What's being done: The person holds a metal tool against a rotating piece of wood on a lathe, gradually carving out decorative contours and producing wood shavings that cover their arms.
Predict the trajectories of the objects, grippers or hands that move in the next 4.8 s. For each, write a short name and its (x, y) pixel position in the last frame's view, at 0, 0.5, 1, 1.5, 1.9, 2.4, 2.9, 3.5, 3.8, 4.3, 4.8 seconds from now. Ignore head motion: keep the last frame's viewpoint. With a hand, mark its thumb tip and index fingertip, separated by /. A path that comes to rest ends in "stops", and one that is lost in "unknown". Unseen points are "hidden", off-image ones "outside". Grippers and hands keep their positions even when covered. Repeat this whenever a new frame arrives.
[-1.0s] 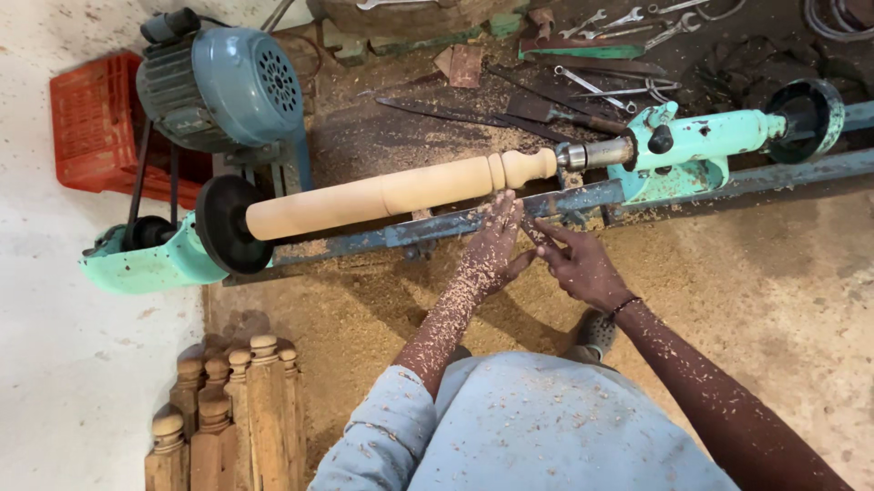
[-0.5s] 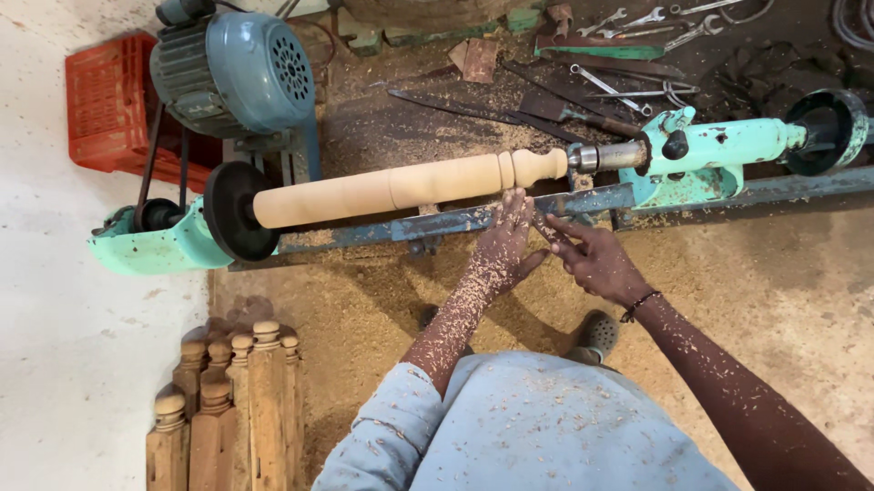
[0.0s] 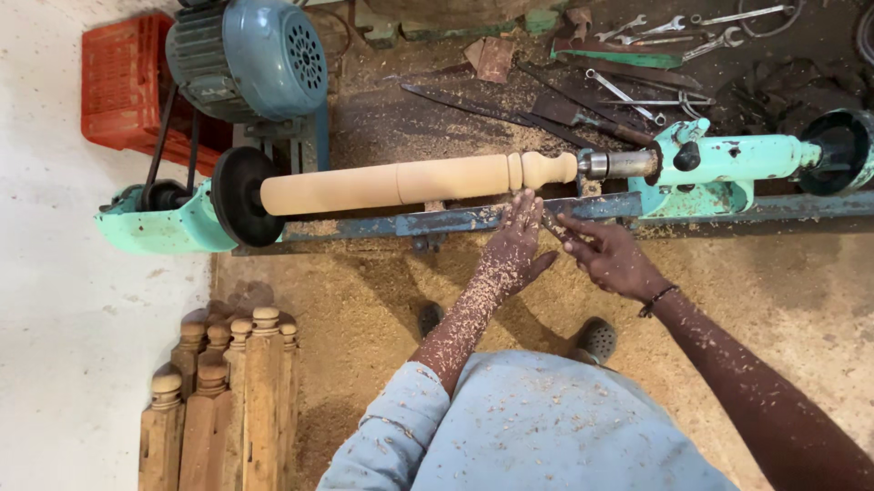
dark metal turning chisel: (559, 226) (558, 223) (555, 212) (555, 210) (556, 222) (552, 232) (547, 241) (543, 260) stops
left hand: (556, 255)/(535, 197) (561, 252)/(532, 197) (562, 247)/(529, 194) (560, 244)/(532, 195) (553, 249)/(531, 199) (548, 257)/(531, 203) (545, 258)/(534, 204) (535, 268)/(539, 215) (528, 272)/(538, 219) stops
right hand: (567, 248)/(558, 219) (574, 243)/(558, 213) (574, 234)/(555, 204) (575, 233)/(558, 208) (569, 245)/(558, 213) (561, 257)/(556, 224) (548, 265)/(553, 231) (534, 275)/(545, 244) (530, 279)/(544, 252) stops

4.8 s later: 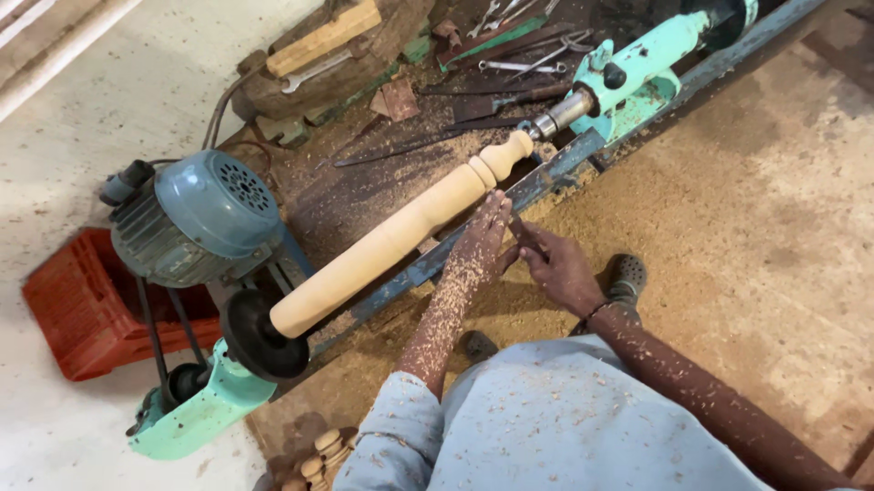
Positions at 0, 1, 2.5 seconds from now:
dark metal turning chisel: (526, 236) (534, 204) (518, 176)
left hand: (520, 249)/(505, 197) (532, 233)/(499, 187) (531, 215)/(489, 183)
right hand: (521, 253)/(519, 222) (545, 219)/(524, 194) (543, 178)/(513, 168)

